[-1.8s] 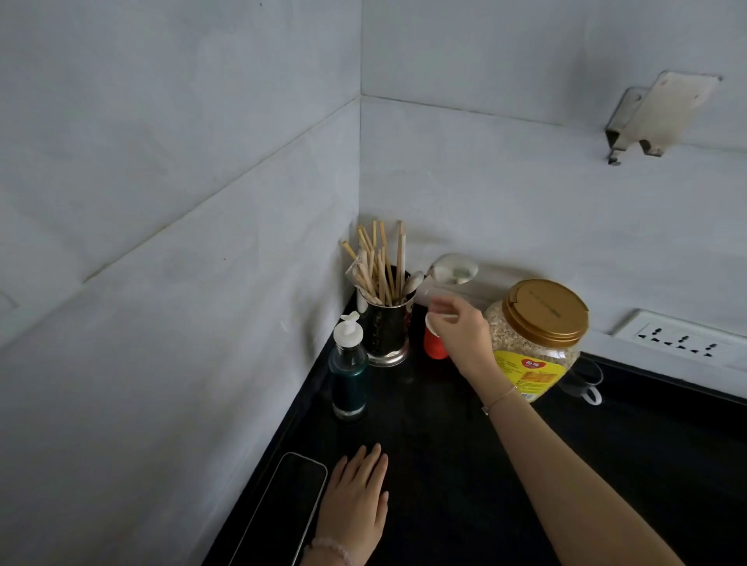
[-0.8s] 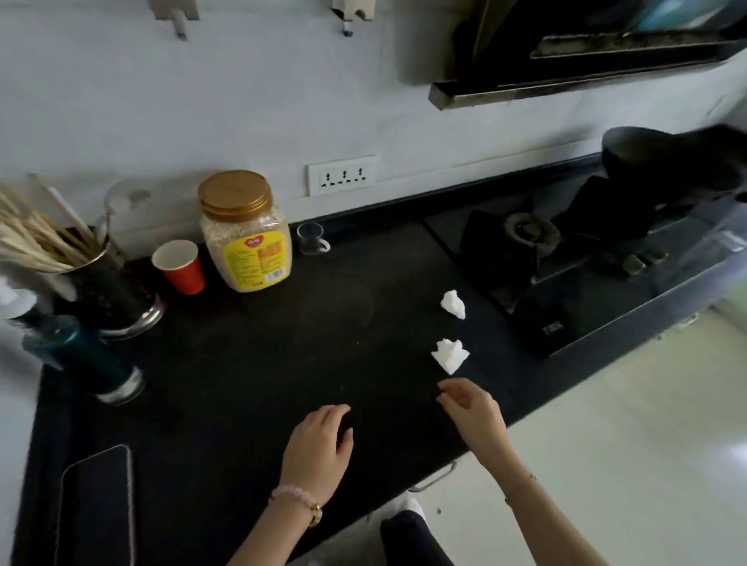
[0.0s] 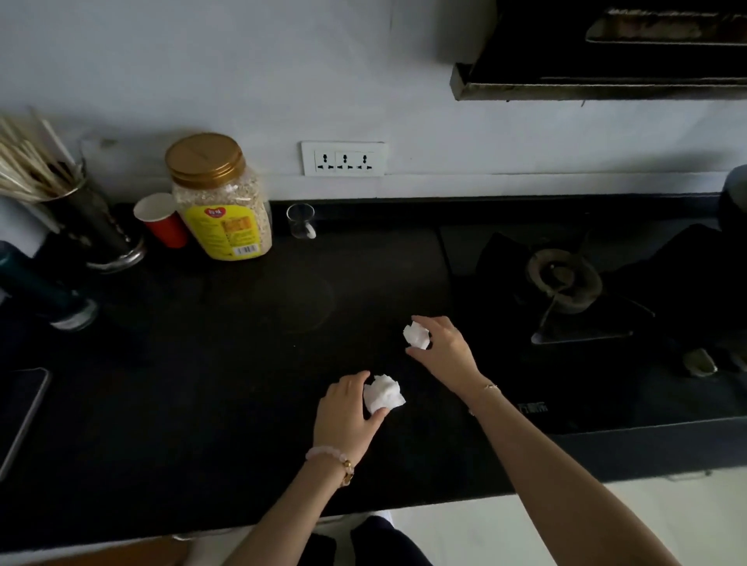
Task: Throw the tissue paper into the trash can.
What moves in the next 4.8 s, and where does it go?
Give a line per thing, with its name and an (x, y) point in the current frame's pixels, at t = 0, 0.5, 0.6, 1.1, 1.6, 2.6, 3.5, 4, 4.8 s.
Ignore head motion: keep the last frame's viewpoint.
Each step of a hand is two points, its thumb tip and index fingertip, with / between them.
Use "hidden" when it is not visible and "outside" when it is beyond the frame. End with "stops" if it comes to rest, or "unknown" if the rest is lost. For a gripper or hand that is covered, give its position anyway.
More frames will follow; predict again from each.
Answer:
larger crumpled white tissue: (383, 394) (384, 392) (382, 384) (399, 384) outside outside outside outside hidden
smaller crumpled white tissue: (417, 335) (423, 342) (430, 340) (522, 381) outside outside outside hidden hidden
left hand: (388, 403)/(368, 365) (379, 386)/(375, 376) (377, 380)/(373, 376) (397, 388)/(398, 395) outside outside outside outside unknown
right hand: (408, 350)/(414, 317) (427, 339)/(424, 334) (433, 338)/(431, 333) (519, 381)/(520, 373) outside outside outside unknown

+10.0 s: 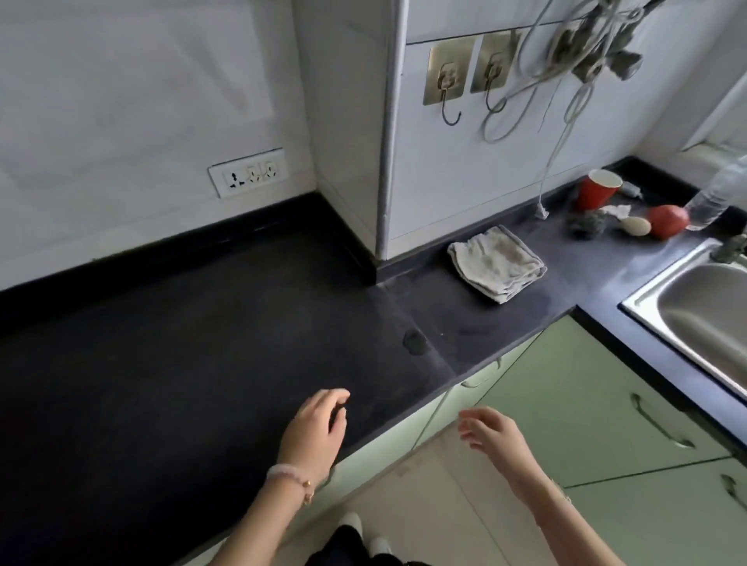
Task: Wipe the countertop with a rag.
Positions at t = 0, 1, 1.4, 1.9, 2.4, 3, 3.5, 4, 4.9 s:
folded grey rag: (497, 263) (497, 259) (494, 251) (481, 306) (465, 307) (450, 317) (446, 325) (439, 320) (434, 326)
left hand: (340, 410)/(349, 396) (346, 357)/(346, 366) (345, 352)/(347, 364) (346, 372)/(346, 365) (329, 399)/(320, 369) (330, 382)/(322, 350) (328, 382)/(323, 350) (334, 389)/(321, 352) (312, 395)/(300, 361)
right hand: (471, 429)/(457, 420) (499, 302)/(497, 286) (504, 264)/(516, 276) (455, 320)/(461, 326) (436, 311)/(436, 321) (429, 324)/(424, 331) (422, 347)/(418, 329) (409, 334)/(410, 321) (410, 348)/(405, 335)

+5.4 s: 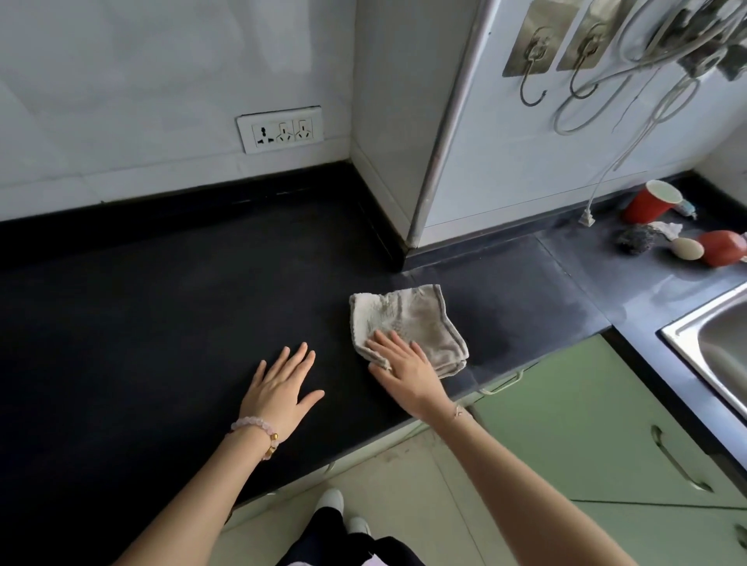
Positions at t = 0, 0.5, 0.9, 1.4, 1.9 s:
folded grey rag: (407, 330) (476, 326) (429, 294) (422, 337) (452, 321)
right hand: (372, 361)/(365, 339) (439, 349)/(440, 323) (406, 312)/(398, 296) (389, 366)/(382, 342) (423, 339)/(420, 322)

